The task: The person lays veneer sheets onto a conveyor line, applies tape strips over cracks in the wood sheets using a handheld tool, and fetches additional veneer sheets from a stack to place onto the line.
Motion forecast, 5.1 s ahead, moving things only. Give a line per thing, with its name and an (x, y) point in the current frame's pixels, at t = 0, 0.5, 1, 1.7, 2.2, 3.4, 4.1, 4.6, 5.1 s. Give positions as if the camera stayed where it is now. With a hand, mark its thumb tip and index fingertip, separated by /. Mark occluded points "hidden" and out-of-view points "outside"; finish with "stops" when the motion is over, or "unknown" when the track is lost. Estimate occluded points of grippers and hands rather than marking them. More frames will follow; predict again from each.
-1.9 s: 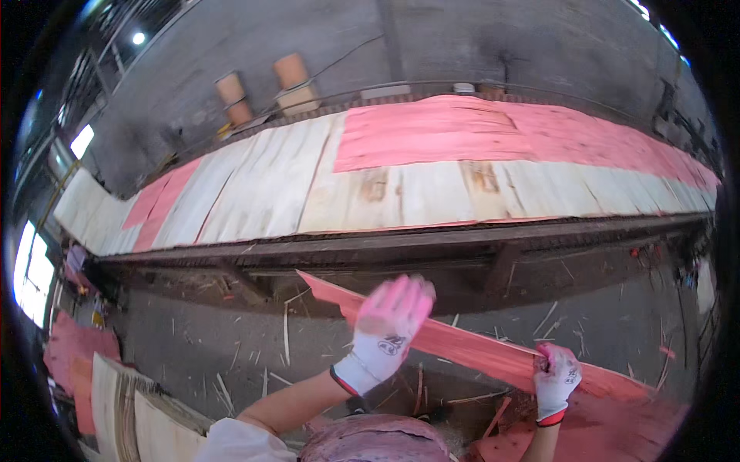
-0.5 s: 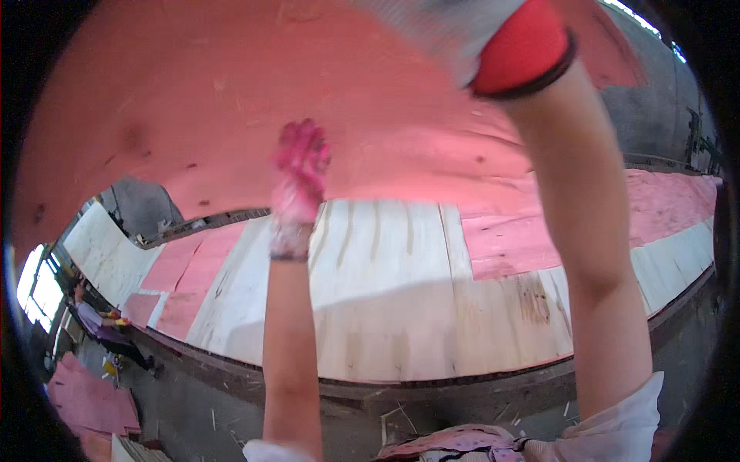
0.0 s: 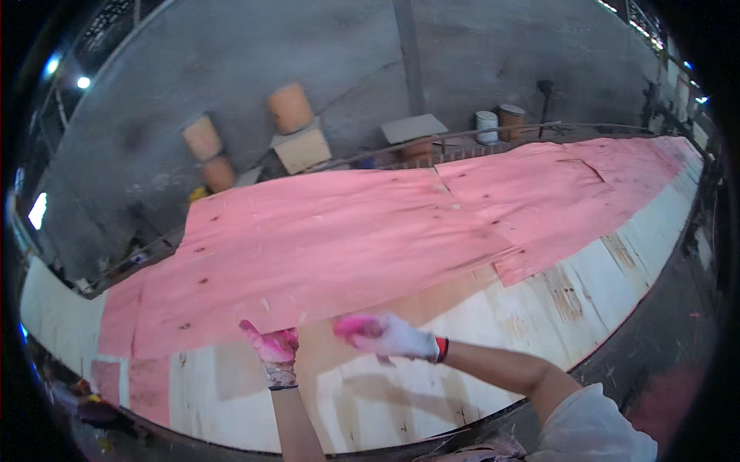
large pink veneer sheet: (318, 254) (345, 275) (349, 282) (334, 247) (349, 265) (327, 265) (259, 272) stops
flat handheld scraper tool: (383, 357) (406, 336) (409, 340) (394, 277) (409, 336) (412, 341) (438, 394) (435, 405) outside
left hand: (244, 327)/(259, 300) (276, 338)/(291, 339) (270, 363)/(278, 359) (208, 308)/(219, 302) (284, 333)/(288, 328) (278, 339)/(286, 340) (334, 411)/(339, 410) outside outside
right hand: (354, 340)/(338, 321) (424, 303)/(420, 307) (421, 311)/(422, 310) (416, 229)/(412, 233) (421, 308)/(419, 309) (427, 310)/(425, 312) (439, 353)/(437, 357) (418, 385)/(415, 389) outside

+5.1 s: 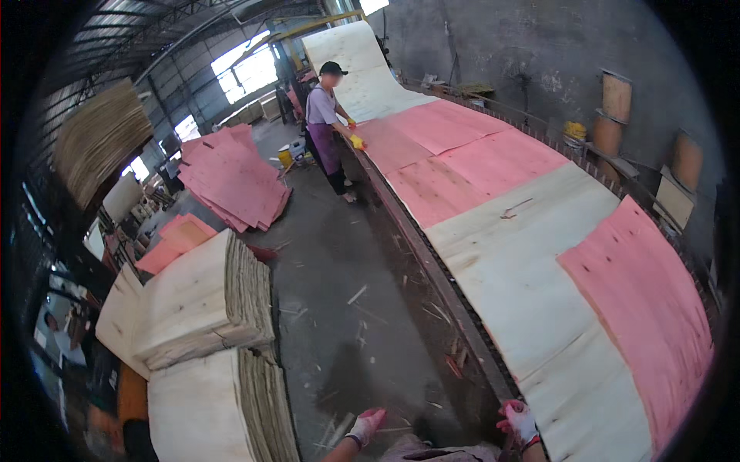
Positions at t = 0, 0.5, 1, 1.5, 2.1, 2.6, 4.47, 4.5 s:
left hand: (380, 411)/(382, 411) (344, 378)/(349, 380) (315, 333)/(319, 341) (321, 284)/(323, 291) (351, 235)/(351, 239) (344, 243)/(344, 250) (355, 252)/(357, 261) (356, 253)/(357, 262)
right hand: (508, 406)/(506, 405) (442, 324)/(444, 324) (422, 231)/(425, 233) (444, 240)/(454, 241) (440, 232)/(449, 236) (475, 260)/(485, 254) (465, 253)/(469, 258) (466, 254)/(469, 258)

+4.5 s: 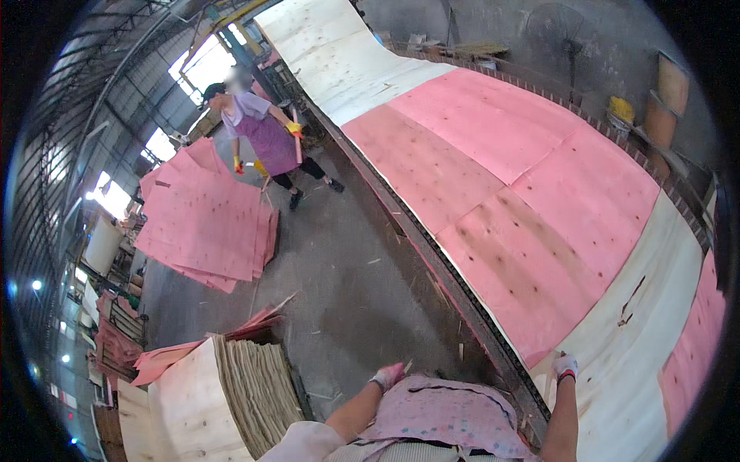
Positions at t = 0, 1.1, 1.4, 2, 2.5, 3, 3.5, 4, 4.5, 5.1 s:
left hand: (400, 363)/(403, 370) (440, 398)/(439, 394) (536, 403)/(545, 404) (528, 405)/(560, 395) (532, 419)/(545, 405) (522, 393)/(543, 372) (429, 367)/(423, 356) (360, 374)/(359, 370) (375, 377)/(374, 374) (342, 380)/(342, 377)
right hand: (559, 362)/(560, 362) (560, 366)/(560, 368) (585, 362)/(587, 363) (547, 434)/(548, 425) (569, 420)/(580, 406) (549, 377)/(548, 357) (556, 356)/(557, 354) (544, 349)/(552, 340) (533, 359)/(545, 345) (525, 360)/(542, 345)

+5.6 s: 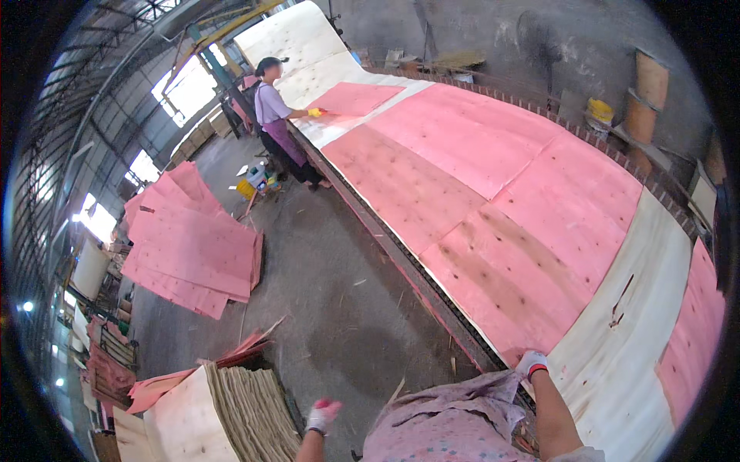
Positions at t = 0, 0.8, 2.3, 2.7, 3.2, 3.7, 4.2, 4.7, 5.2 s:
flat handheld scraper tool: hidden hidden hidden (398, 412) hidden hidden hidden (311, 454) (297, 451)
pale knotted veneer sheet: (187, 420) (187, 420) (187, 420) (187, 420) (187, 420) (190, 455) (181, 452) (184, 449) (196, 448)
left hand: (340, 405)/(331, 400) (388, 381)/(389, 401) outside outside outside outside outside (266, 459)/(269, 459) outside
right hand: (518, 367)/(527, 357) (523, 360)/(524, 357) (497, 312)/(496, 300) (383, 393)/(377, 382) (410, 397)/(406, 386) (354, 420)/(356, 411) (352, 430)/(358, 425) (275, 443)/(283, 437) (249, 446)/(252, 440)

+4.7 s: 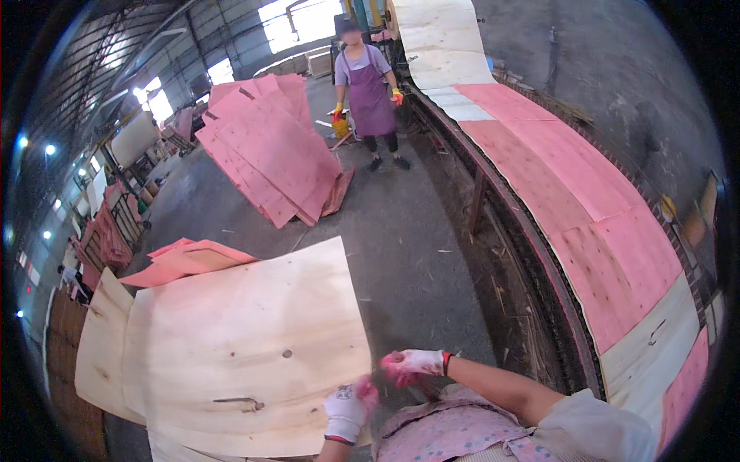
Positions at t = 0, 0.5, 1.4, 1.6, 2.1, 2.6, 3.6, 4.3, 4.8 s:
flat handheld scraper tool: (425, 389) (412, 383) (386, 371) hidden hidden hidden (570, 307) (579, 275) (587, 285)
pale knotted veneer sheet: (254, 352) (263, 358) (252, 349) (271, 347) (392, 254) (514, 89) (589, 223) (607, 206) (622, 213)
left hand: (367, 389)/(366, 390) (280, 447)/(286, 446) (260, 428)/(249, 422) (252, 419)/(230, 411) (437, 243)/(429, 226) (619, 230)/(620, 200) (480, 232)/(476, 230) (535, 221)/(541, 235) (553, 215)/(559, 216)
right hand: (388, 368)/(385, 366) (369, 364)/(364, 359) (394, 360)/(368, 350) (394, 324)/(378, 306) (503, 285)/(498, 280) (536, 291)/(534, 293) (589, 308)/(586, 309) (606, 283)/(602, 287) (614, 289)/(608, 290)

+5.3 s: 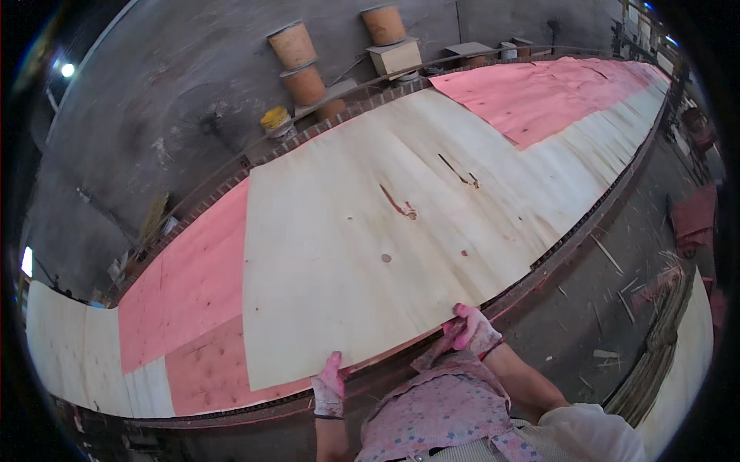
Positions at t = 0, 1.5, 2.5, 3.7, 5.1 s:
flat handheld scraper tool: (439, 345) (427, 342) (423, 349) hidden hidden
pale knotted veneer sheet: (364, 237) (361, 256) (366, 247) (374, 224) (374, 224)
left hand: (331, 351)/(333, 346) (334, 348)/(343, 346) (347, 435)/(357, 439) (341, 420)/(343, 421) (496, 300)/(494, 305)
right hand: (456, 303)/(453, 304) (436, 320)/(435, 319) (430, 319)/(430, 322) (511, 297)/(512, 288) (577, 360)/(580, 358)

